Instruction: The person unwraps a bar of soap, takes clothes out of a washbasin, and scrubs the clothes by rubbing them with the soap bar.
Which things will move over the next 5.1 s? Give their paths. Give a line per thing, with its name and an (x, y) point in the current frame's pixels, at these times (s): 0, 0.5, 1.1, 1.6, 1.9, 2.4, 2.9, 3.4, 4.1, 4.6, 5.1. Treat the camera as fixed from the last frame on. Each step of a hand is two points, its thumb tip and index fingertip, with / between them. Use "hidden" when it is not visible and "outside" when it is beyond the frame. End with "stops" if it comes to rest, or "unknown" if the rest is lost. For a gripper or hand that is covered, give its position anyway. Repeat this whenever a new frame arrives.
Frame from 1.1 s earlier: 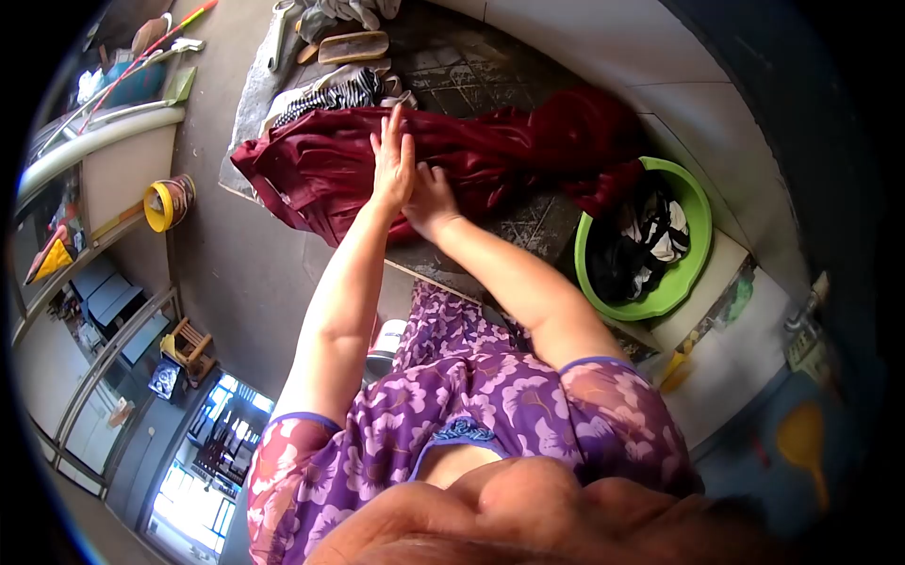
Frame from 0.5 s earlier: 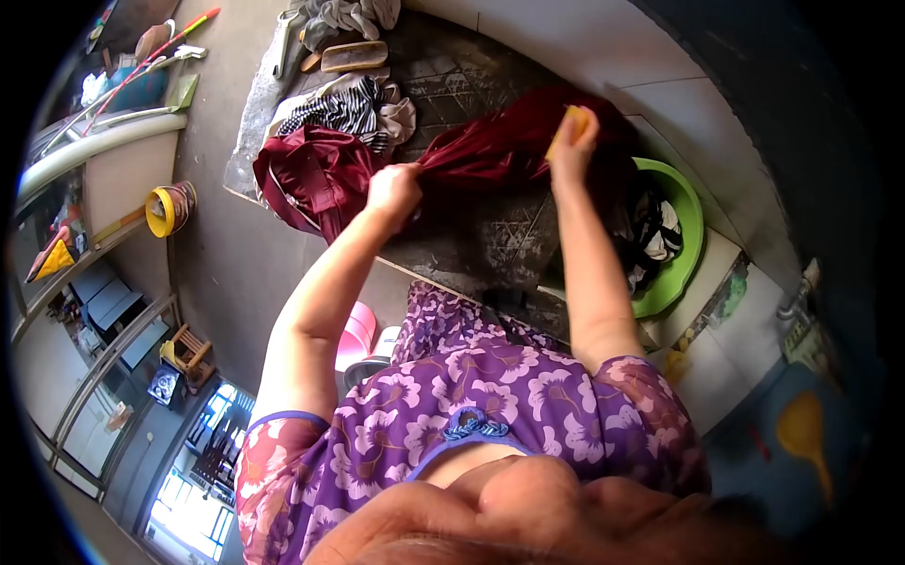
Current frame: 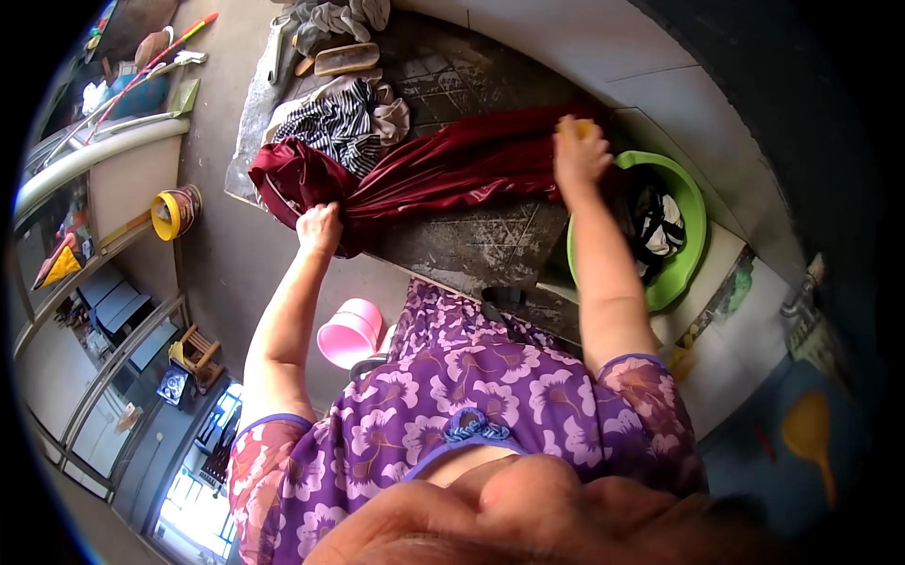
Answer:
dark red garment: (424, 172) (448, 156) (715, 304) (510, 176) (493, 178) (502, 165) (487, 179) (501, 152) (488, 161) (499, 156) (535, 187)
yellow soap bar: (578, 131) (568, 216) (626, 252) (427, 234) (578, 132) (427, 194) (511, 174) (426, 163) (553, 97) (543, 98) (560, 114)
left hand: (335, 216)/(337, 211) (433, 186)/(444, 152) (765, 339)/(784, 216) (405, 255)/(403, 230) (417, 247)/(407, 227) (395, 254)/(405, 233) (457, 247)/(466, 212) (432, 224)/(420, 205) (466, 203)/(480, 182) (495, 211)/(500, 143) (524, 217)/(529, 158)
right hand: (546, 132)/(560, 118) (584, 197)/(582, 181) (658, 257)/(654, 227) (426, 241)/(421, 227) (564, 140)/(570, 127) (431, 199)/(436, 188) (508, 178)/(501, 161) (428, 166)/(432, 142) (544, 93)/(552, 79) (526, 107)/(531, 92) (562, 118)/(555, 92)

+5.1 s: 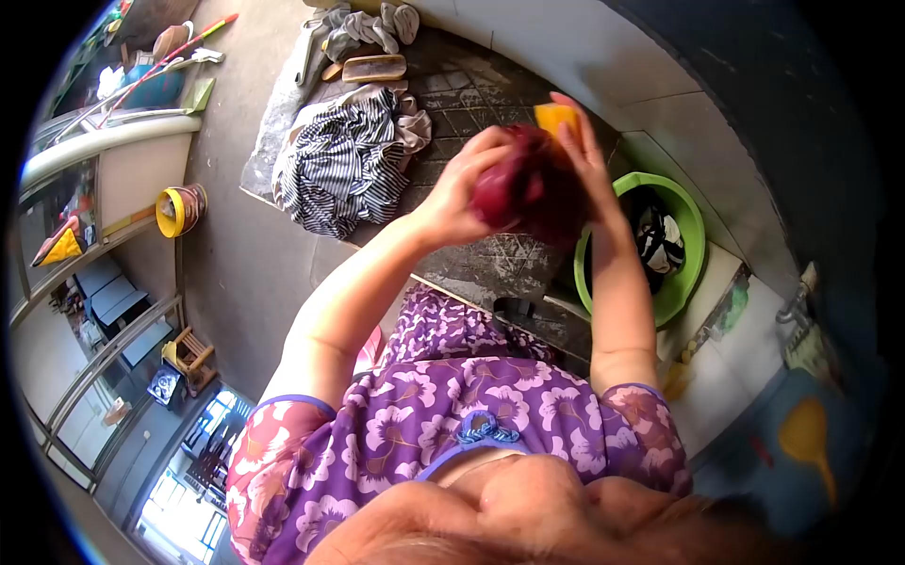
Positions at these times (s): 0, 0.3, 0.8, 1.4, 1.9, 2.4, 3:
dark red garment: (530, 186) (461, 172) (451, 189) (378, 165) (362, 166) (396, 177) (462, 195)
yellow soap bar: (557, 121) (423, 180) (457, 163) (448, 101) (346, 146) (389, 163) (389, 163)
left hand: (519, 218)/(525, 160) (449, 255)/(401, 192) (449, 238)/(434, 188) (359, 186)/(353, 155) (360, 201)/(322, 162) (377, 217)/(340, 179) (476, 235)/(473, 213)
right hand: (558, 124)/(553, 99) (419, 192)/(413, 175) (455, 172)/(448, 152) (435, 99)/(446, 71) (334, 157)/(329, 135) (469, 220)/(467, 190) (673, 244)/(688, 248)

